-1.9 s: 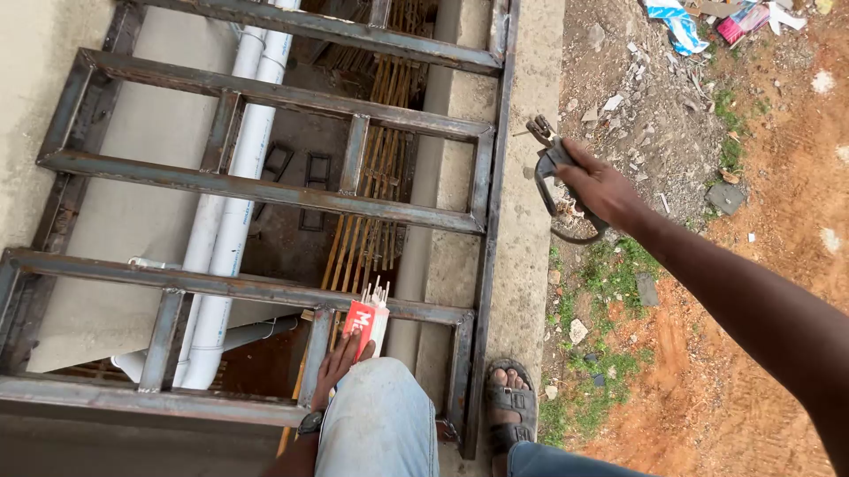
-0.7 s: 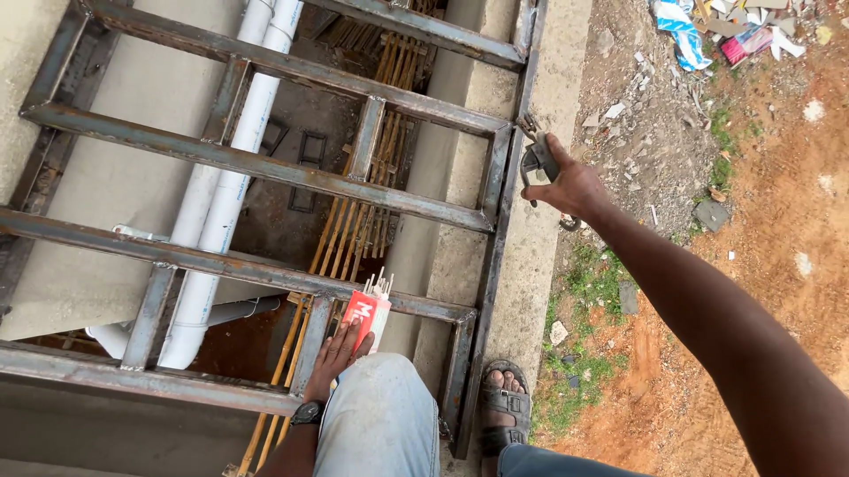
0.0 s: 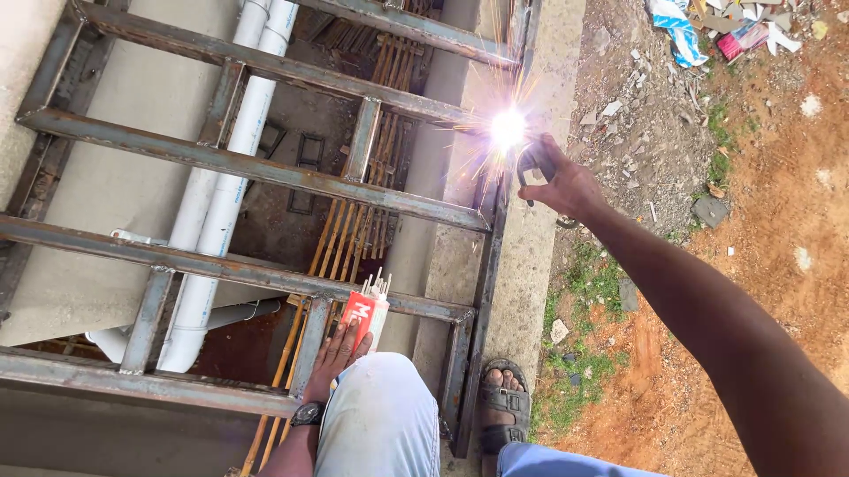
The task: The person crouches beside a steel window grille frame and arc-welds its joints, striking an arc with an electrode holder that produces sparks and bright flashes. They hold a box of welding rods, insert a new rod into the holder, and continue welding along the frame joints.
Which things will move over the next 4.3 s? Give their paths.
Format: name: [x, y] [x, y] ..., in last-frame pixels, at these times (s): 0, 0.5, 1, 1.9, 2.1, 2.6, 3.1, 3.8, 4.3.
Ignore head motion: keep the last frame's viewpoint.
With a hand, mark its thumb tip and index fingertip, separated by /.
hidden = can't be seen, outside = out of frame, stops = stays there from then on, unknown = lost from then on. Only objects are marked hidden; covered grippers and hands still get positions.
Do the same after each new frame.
electrode holder: [537, 156] [536, 152] [517, 171] stops
right hand: [520, 196]/[552, 135] [521, 196]/[551, 129] [515, 217]/[513, 152] [515, 217]/[513, 152] [515, 217]/[514, 152] stops

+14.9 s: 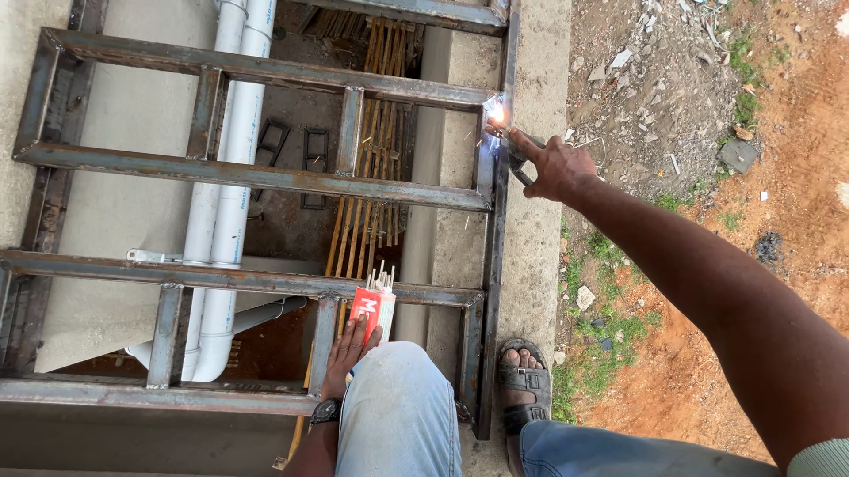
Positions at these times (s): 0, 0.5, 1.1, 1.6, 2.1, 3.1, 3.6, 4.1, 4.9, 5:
electrode holder: [517, 152] [518, 153] [519, 152] [520, 150] [701, 137] [585, 251] [647, 352] [618, 337] [559, 305] [561, 305]
welding rod: hidden hidden hidden hidden hidden hidden hidden [398, 177] [447, 261] [448, 266]
left hand: [383, 361]/[378, 327] [386, 362]/[380, 328] [386, 363]/[380, 328] [379, 355]/[380, 326] [374, 338]/[366, 305] [375, 257]/[360, 244] [363, 211]/[356, 214] [400, 16]/[403, 14] [322, 277]/[330, 275] [325, 276]/[334, 275]
right hand: [527, 197]/[512, 133] [527, 197]/[512, 133] [528, 197]/[513, 132] [524, 192]/[515, 121] [689, 180]/[735, 109] [581, 269]/[602, 271] [643, 372]/[657, 370] outside/[641, 465] [558, 348]/[562, 296] [562, 345]/[562, 296]

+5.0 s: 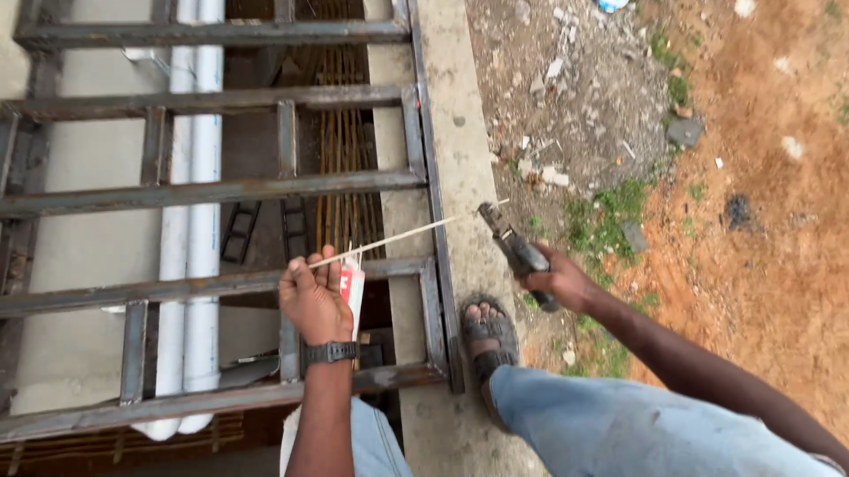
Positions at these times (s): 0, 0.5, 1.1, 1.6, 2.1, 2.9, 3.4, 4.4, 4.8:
electrode holder: [519, 253] [537, 262] [540, 267] [543, 266] [590, 196] [486, 182] [471, 218] [446, 286] [431, 299]
welding rod: [405, 235] [406, 232] [408, 242] [410, 242] [491, 119] [419, 147] [422, 171] [427, 206] [418, 220]
left hand: [294, 259]/[303, 260] [293, 250]/[301, 252] [299, 246]/[305, 250] [305, 247]/[310, 249] [368, 316]/[321, 296] [369, 323]/[323, 308] [371, 313]/[321, 300] [368, 340]/[321, 318] [366, 341]/[320, 318]
right hand: [525, 286]/[520, 249] [542, 288]/[547, 256] [544, 290]/[544, 264] [560, 309]/[543, 269] [580, 228]/[600, 162] [511, 245]/[480, 164] [477, 284]/[475, 199] [434, 348]/[469, 253] [438, 354]/[454, 288]

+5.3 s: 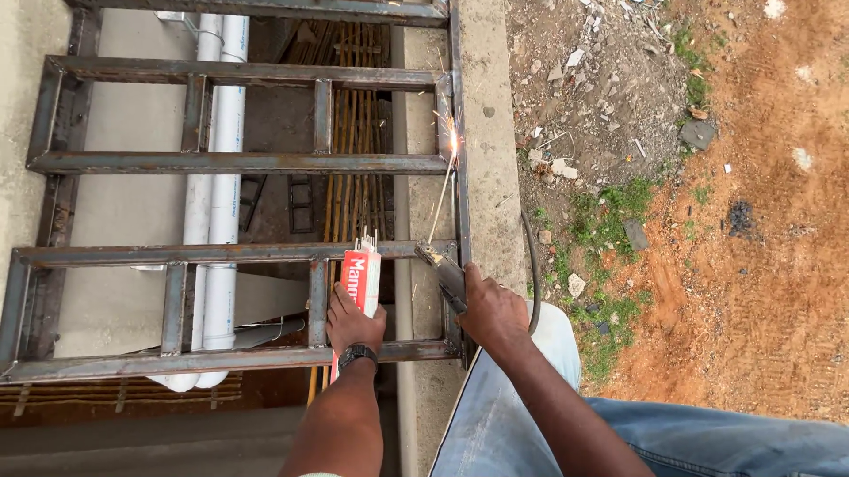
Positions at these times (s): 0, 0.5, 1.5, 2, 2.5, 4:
electrode holder: [447, 277] [453, 280] [462, 272] [464, 279] [463, 279] [470, 269]
right hand: [460, 323]/[473, 277] [486, 311]/[479, 273] [490, 309]/[486, 270] [495, 308]/[488, 278] [497, 310]/[487, 277] [483, 319]/[490, 267]

